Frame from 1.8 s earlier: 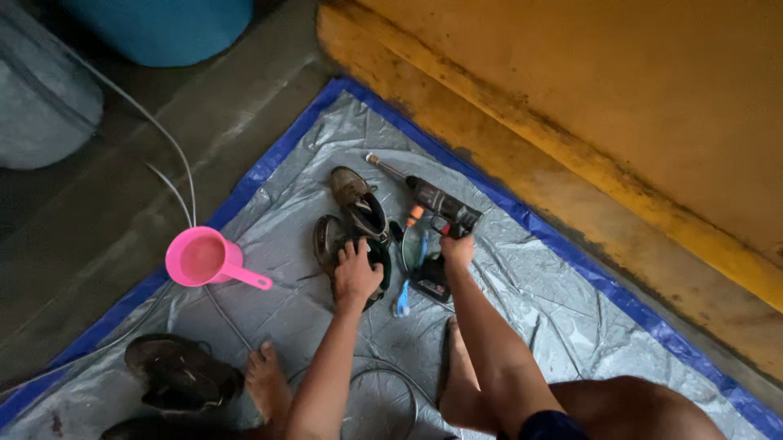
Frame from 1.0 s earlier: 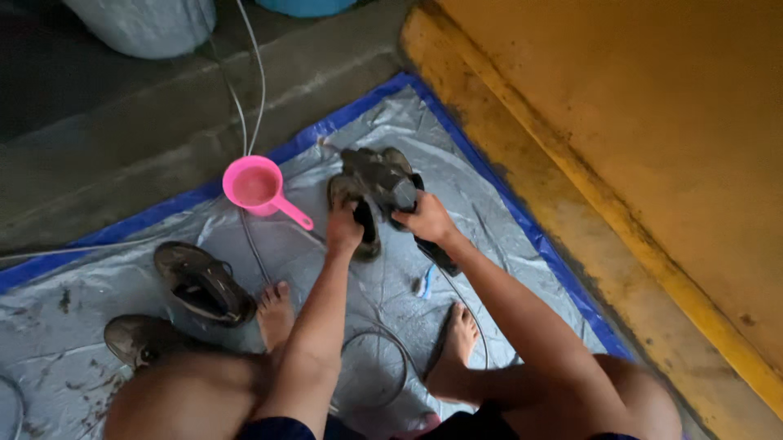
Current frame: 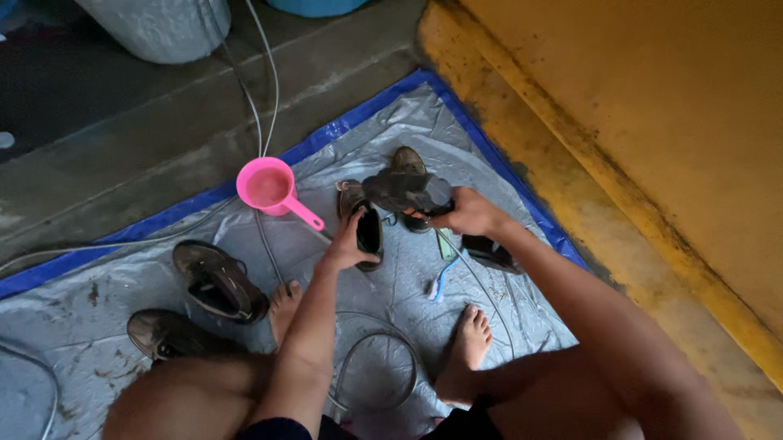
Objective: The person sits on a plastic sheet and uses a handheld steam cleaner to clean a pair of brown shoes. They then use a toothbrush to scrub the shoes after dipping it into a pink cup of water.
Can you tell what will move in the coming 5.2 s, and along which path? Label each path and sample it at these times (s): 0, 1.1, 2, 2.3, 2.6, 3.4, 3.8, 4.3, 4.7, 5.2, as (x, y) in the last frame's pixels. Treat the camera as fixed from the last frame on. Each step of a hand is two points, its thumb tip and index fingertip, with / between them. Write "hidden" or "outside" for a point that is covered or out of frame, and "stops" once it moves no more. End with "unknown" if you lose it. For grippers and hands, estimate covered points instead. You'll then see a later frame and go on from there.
black cordless spray cleaner gun: (411, 193) (437, 214) (445, 218) (450, 214) (435, 217) (444, 225) (456, 217) (456, 220) (449, 224) (445, 234)
left hand: (378, 262)/(364, 207) (372, 248)/(366, 198) (386, 249)/(381, 203) (379, 246)/(376, 200) stops
right hand: (426, 222)/(435, 218) (460, 240)/(472, 229) (461, 245)/(479, 233) (468, 243)/(485, 231) (456, 244)/(465, 228) (475, 253)/(481, 239) (477, 246)/(481, 219) (487, 246)/(483, 217) (476, 250)/(473, 221) (475, 260)/(466, 229)

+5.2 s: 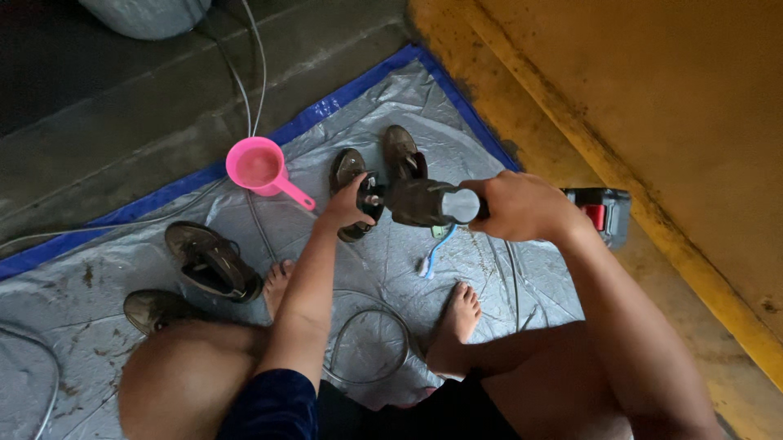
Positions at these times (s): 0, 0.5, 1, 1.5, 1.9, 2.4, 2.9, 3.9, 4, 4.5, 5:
black cordless spray cleaner gun: (436, 203) (435, 207) (442, 200) (452, 207) (455, 206) (463, 210) (463, 209) (441, 208) stops
left hand: (376, 221)/(366, 170) (371, 228)/(365, 170) (382, 223)/(380, 173) (388, 226)/(387, 176) (390, 225)/(388, 176) (389, 226)/(387, 177) (387, 225)/(385, 176) (382, 219)/(377, 172) stops
right hand: (464, 227)/(456, 198) (466, 231)/(458, 200) (477, 221)/(469, 190) (485, 227)/(480, 203) (488, 229)/(488, 209) (494, 231)/(487, 204) (491, 233)/(485, 205) (472, 228)/(460, 200) (469, 230)/(458, 201) stops

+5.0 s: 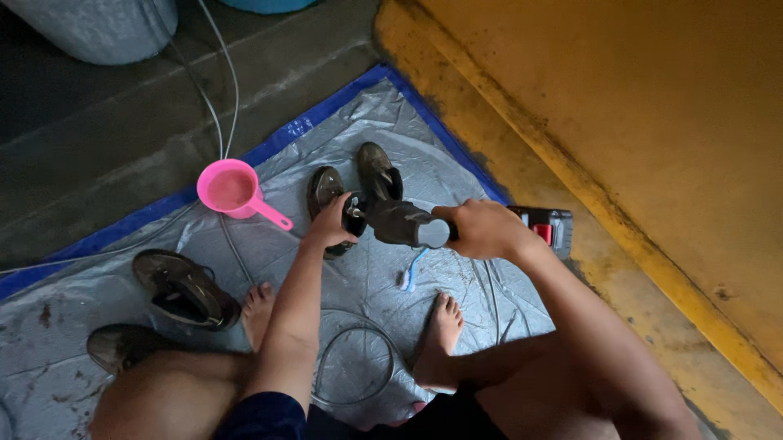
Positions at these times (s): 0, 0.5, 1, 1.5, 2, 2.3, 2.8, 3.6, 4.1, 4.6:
black cordless spray cleaner gun: (411, 225) (414, 223) (419, 222) (416, 224) (392, 238) (378, 256) (365, 277) stops
left hand: (358, 241)/(350, 191) (358, 243)/(352, 193) (357, 240)/(349, 191) (354, 241)/(346, 192) (342, 216)/(342, 189) stops
right hand: (445, 244)/(429, 221) (445, 243)/(433, 215) (452, 245)/(438, 215) (448, 243)/(433, 215) (427, 248)/(406, 226) (411, 254)/(396, 246) (389, 286)/(385, 275) stops

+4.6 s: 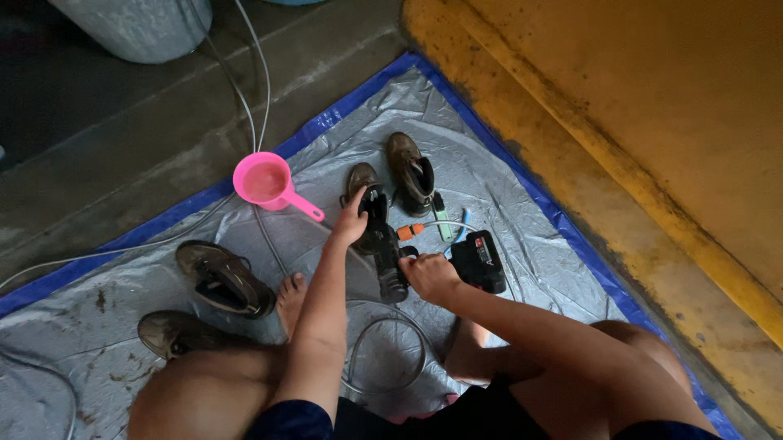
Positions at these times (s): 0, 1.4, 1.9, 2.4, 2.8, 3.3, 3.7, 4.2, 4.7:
black cordless spray cleaner gun: (390, 265) (406, 249) (417, 246) (442, 235) (448, 223) (451, 223) (449, 225) (444, 216) (431, 196)
left hand: (367, 210)/(366, 184) (379, 232)/(375, 188) (377, 240)/(370, 193) (409, 235)/(403, 196) (403, 235)/(398, 195) (399, 233)/(392, 192) (373, 239)/(369, 196) (367, 205)/(352, 186) (374, 216)/(362, 215)
right hand: (415, 271)/(413, 264) (446, 260)/(423, 245) (462, 252)/(435, 235) (485, 248)/(461, 228) (487, 241)/(475, 226) (491, 248)/(482, 227) (487, 247)/(474, 221) (491, 239)/(472, 215) (461, 227)/(455, 213)

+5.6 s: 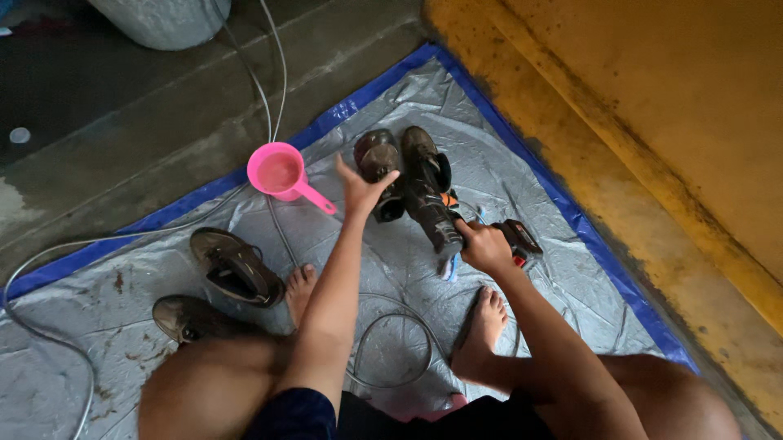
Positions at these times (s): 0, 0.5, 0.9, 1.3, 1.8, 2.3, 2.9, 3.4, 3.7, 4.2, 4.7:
black cordless spray cleaner gun: (432, 214) (441, 204) (443, 195) (443, 197) (445, 194) (460, 183) (431, 226) (423, 224) (416, 230) stops
brown shoe: (380, 171) (386, 171) (388, 159) (388, 177) (387, 151) (380, 185) stops
left hand: (392, 168)/(334, 151) (398, 180)/(371, 161) (400, 177)/(376, 157) (399, 167)/(366, 151) (408, 189)/(385, 158) (377, 189)/(376, 169) (378, 168)/(378, 166) (380, 198)/(384, 173) (386, 208)/(386, 169) stops
right hand: (464, 247)/(456, 227) (470, 236)/(463, 215) (471, 235)/(468, 211) (470, 237)/(467, 215) (469, 231)/(467, 207) (492, 210)/(484, 180) (473, 241)/(449, 217) (464, 235)/(441, 213) (449, 234)/(439, 224) stops

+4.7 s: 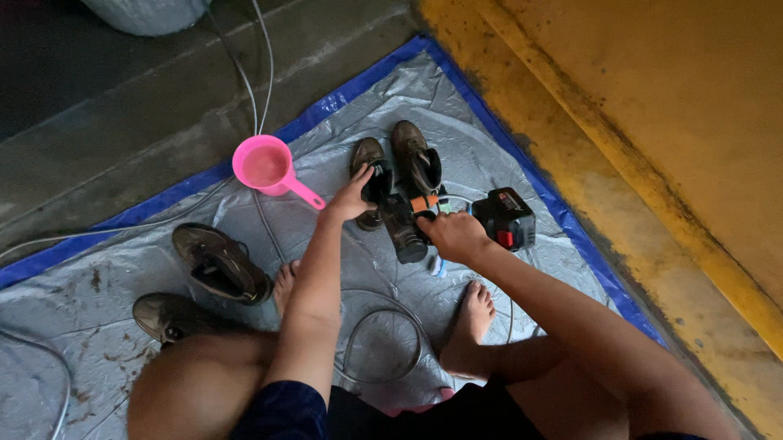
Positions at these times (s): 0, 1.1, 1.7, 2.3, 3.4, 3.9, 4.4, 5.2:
black cordless spray cleaner gun: (404, 229) (400, 238) (398, 242) (398, 241) (423, 220) (447, 204) (449, 197) (448, 197)
left hand: (378, 206)/(374, 164) (368, 203)/(373, 165) (374, 207)/(372, 166) (371, 204)/(371, 166) (376, 208)/(370, 165) (406, 206)/(400, 167) (385, 205)/(379, 168) (373, 208)/(366, 170)
right hand: (437, 233)/(423, 222) (431, 245)/(423, 231) (428, 246)/(426, 239) (425, 249)/(422, 238) (459, 231)/(438, 212) (481, 225)/(472, 200) (477, 223)/(476, 195) (469, 224)/(477, 204)

